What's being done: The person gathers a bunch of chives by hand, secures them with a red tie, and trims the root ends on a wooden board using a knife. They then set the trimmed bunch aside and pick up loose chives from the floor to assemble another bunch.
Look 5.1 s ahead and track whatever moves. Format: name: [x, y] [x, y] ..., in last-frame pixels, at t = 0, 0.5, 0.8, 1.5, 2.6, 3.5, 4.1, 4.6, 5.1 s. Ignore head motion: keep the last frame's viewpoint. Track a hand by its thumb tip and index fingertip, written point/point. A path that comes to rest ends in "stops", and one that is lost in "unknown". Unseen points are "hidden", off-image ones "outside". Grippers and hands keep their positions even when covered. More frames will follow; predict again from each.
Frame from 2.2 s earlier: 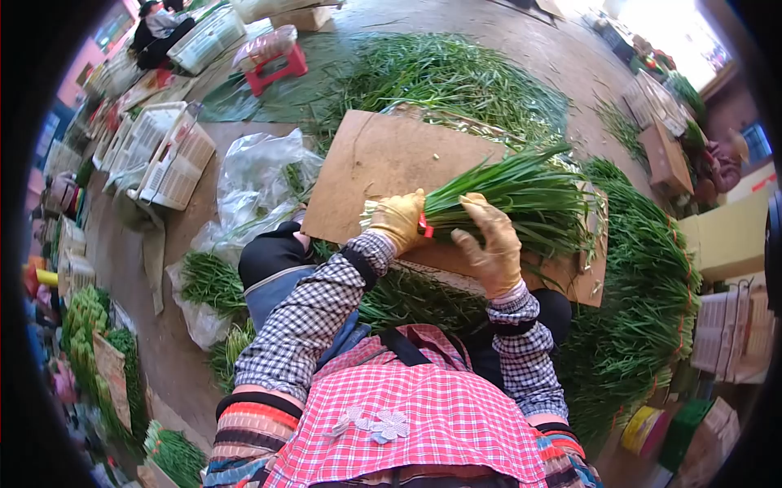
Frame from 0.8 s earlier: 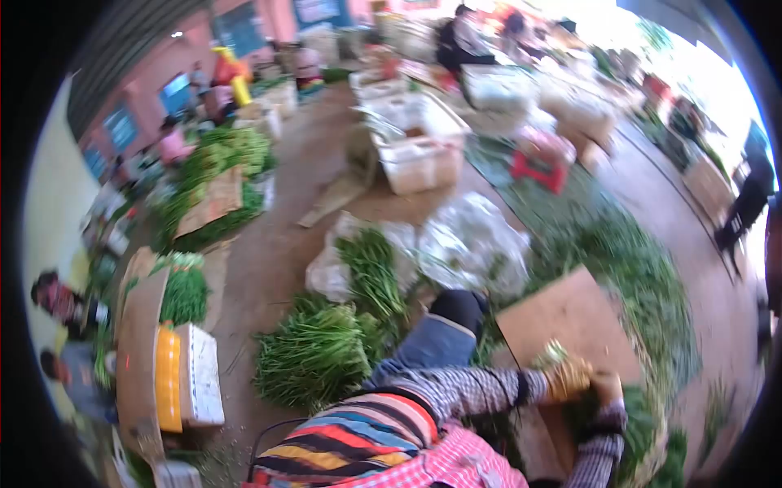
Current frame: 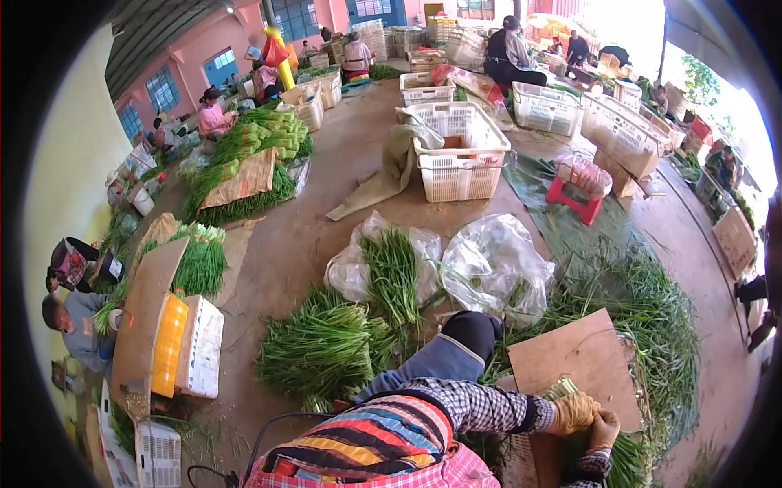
left hand: [582, 428]/[582, 419] [585, 416]/[589, 409] [589, 420]/[598, 397] [588, 417]/[586, 413] [577, 438]/[605, 391] stops
right hand: [591, 411]/[594, 414] [578, 429]/[579, 430] [593, 429]/[587, 435] [584, 427]/[586, 429] [585, 431]/[589, 420] [598, 421]/[596, 421] [583, 421]/[586, 422] [584, 423]/[587, 427] [568, 435]/[586, 419]

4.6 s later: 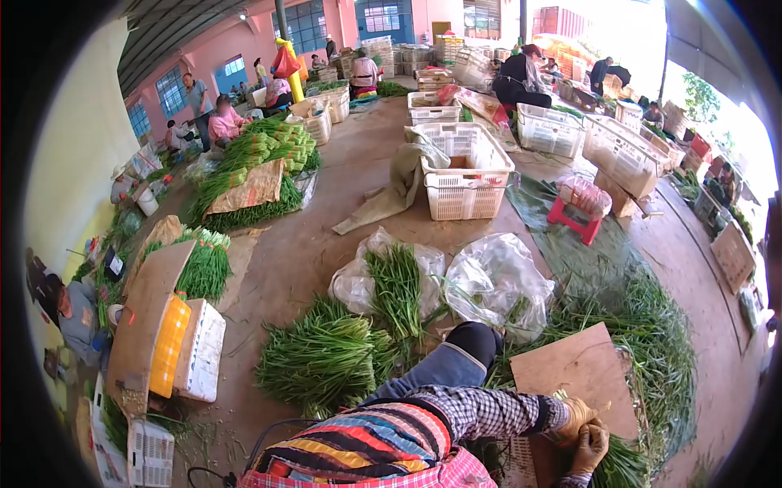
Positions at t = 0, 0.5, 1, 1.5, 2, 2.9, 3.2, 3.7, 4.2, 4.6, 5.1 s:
left hand: [572, 441]/[606, 400] [574, 439]/[606, 402] [567, 439]/[573, 425] [565, 442]/[607, 404] [568, 444]/[581, 428] [571, 437]/[571, 433] [571, 435]/[571, 432] [573, 438]/[574, 433] [590, 426]/[585, 421] [591, 422]/[585, 419] [587, 418]/[598, 398]
right hand: [583, 429]/[586, 432] [568, 440]/[586, 425] [584, 428]/[588, 424] [598, 428]/[593, 429] [583, 436]/[592, 428] [588, 427]/[586, 429] [586, 422]/[591, 420] [595, 412]/[594, 409] [595, 411]/[595, 414] [598, 414]/[597, 416] [600, 437]/[601, 434]

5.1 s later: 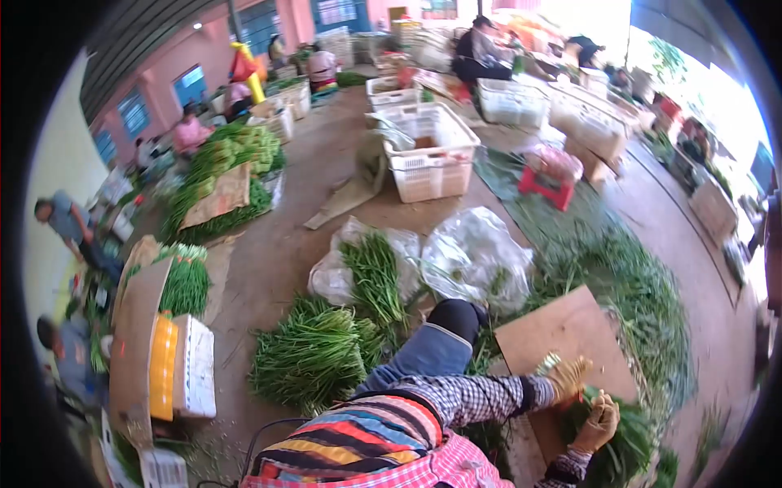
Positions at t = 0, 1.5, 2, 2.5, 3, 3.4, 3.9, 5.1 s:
bunch of green chives: [599, 415] [612, 434] [612, 438] [611, 437] [603, 431] [606, 434] [608, 433] [606, 428]
red tie: [582, 395] [574, 403] [573, 403] [572, 402] [572, 401] [569, 407] hidden hidden
left hand: [582, 383]/[590, 362] [575, 401]/[585, 392] [584, 409]/[581, 403] [584, 391]/[593, 367] [579, 407]/[595, 377] [580, 406]/[600, 376] [576, 408]/[597, 378] [578, 409]/[595, 380]
right hand: [597, 401]/[598, 398] [584, 388]/[583, 389] [586, 389]/[586, 387] [571, 411]/[580, 404] [618, 486]/[627, 485] [640, 484]/[634, 485] outside [586, 445]/[586, 450]

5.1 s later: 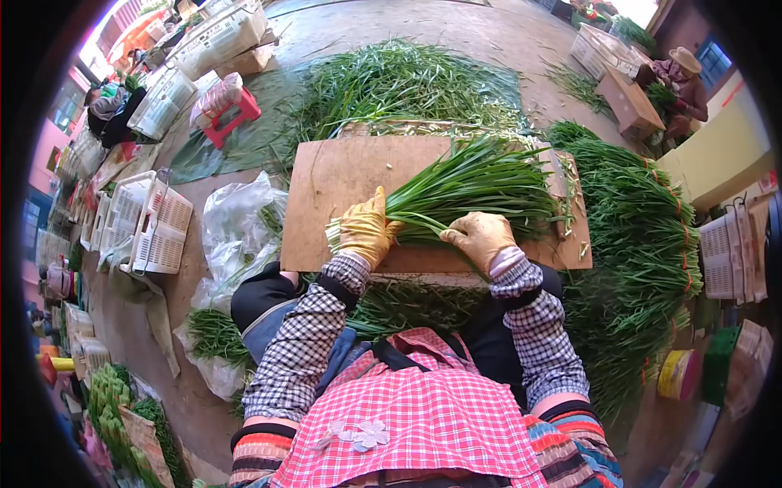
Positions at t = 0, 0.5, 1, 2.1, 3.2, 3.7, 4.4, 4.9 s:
bunch of green chives: [446, 198] [457, 192] [459, 196] [462, 194] [356, 216] [339, 209] [355, 209] [346, 205]
cleaver with wooden handle: [556, 183] [556, 183] [556, 183] [556, 183] [559, 181] [556, 184] [466, 199] [478, 198]
left hand: [399, 222]/[377, 189] [399, 225]/[378, 190] [398, 223]/[381, 190] [402, 246]/[390, 180] [395, 267]/[408, 209] [411, 231]/[409, 177] [436, 227]/[444, 165] [435, 215]/[430, 179]
right hand: [443, 236]/[454, 234] [430, 219]/[428, 229] [422, 229]/[430, 226] [418, 308]/[408, 274] [562, 210]/[572, 200] [549, 202]/[564, 179] [467, 248]/[479, 222] [483, 242]/[492, 226]

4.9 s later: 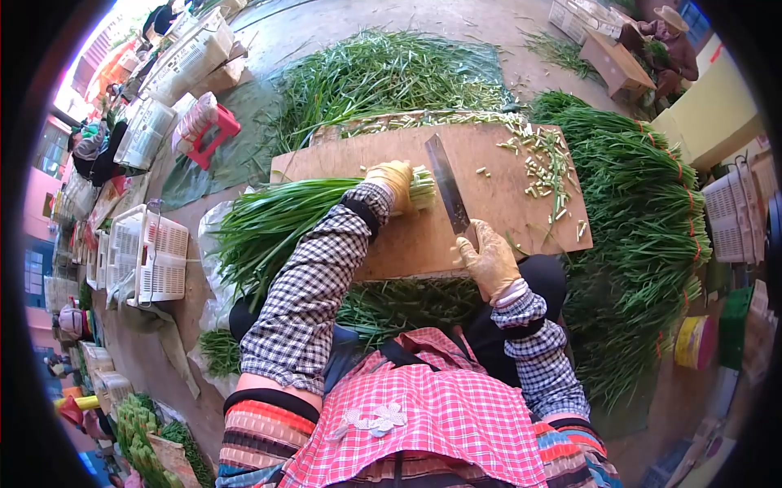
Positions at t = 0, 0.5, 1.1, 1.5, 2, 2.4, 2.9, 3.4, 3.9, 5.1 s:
bunch of green chives: [320, 217] [318, 220] [317, 223] [323, 217] [315, 224] [313, 226] [263, 231] [335, 298] [353, 298] [712, 226]
red tie: hidden hidden hidden hidden [381, 219] [375, 221] [225, 273] [294, 331] [350, 327] [760, 215]
cleaver with wooden handle: [450, 195] [443, 207] [429, 191] [412, 167] [453, 155] stops
left hand: [412, 215]/[404, 176] [414, 212]/[401, 183] [413, 201]/[400, 186] [418, 207]/[401, 181] [388, 239]/[375, 169] [384, 237]/[367, 174] [219, 311]/[179, 181] [250, 377]/[281, 235] [318, 356]/[329, 255] [437, 234]/[437, 223]
right hand: [462, 240]/[473, 220] [453, 250]/[465, 244] [442, 228]/[455, 223] [428, 197]/[434, 187] [448, 183]/[461, 174] [453, 201]/[463, 200] [396, 256]/[396, 225] [365, 313]/[366, 261] [432, 294]/[455, 215] [727, 247]/[724, 239]

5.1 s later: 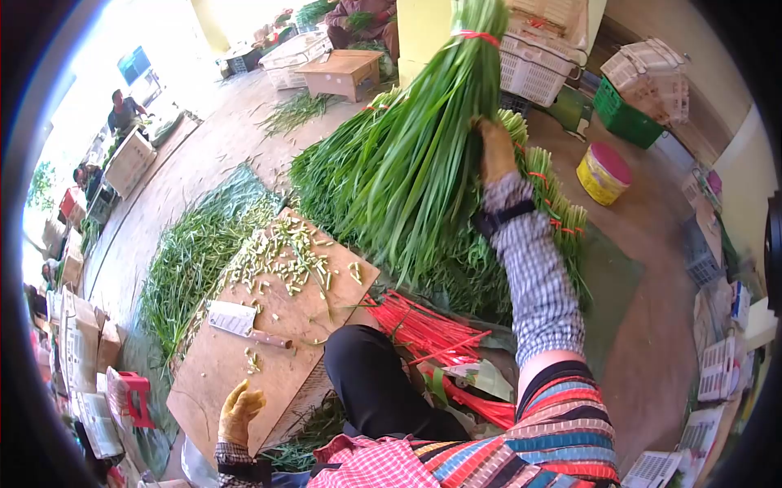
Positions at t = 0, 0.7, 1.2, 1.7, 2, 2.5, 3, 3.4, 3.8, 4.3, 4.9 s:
bunch of green chives: [434, 128] [435, 168] [435, 168] hidden hidden hidden hidden hidden hidden hidden hidden
red tie: hidden hidden hidden hidden [414, 297] [202, 449] [230, 462] [218, 402] [222, 481] stops
left hand: [243, 396]/[245, 384] [259, 404]/[259, 392] [277, 420]/[278, 409] [290, 455]/[291, 446] [288, 454]/[284, 441] [227, 451]/[223, 434] [215, 457]/[202, 444] outside outside outside outside
right hand: [476, 117]/[472, 113] [474, 193]/[485, 180] [452, 339]/[450, 329] [468, 351]/[471, 346] [453, 311]/[457, 313] [246, 421]/[246, 418] [247, 424]/[254, 422] [244, 362]/[244, 349] [238, 457]/[229, 448] [242, 438]/[231, 435] [241, 444]/[231, 440]

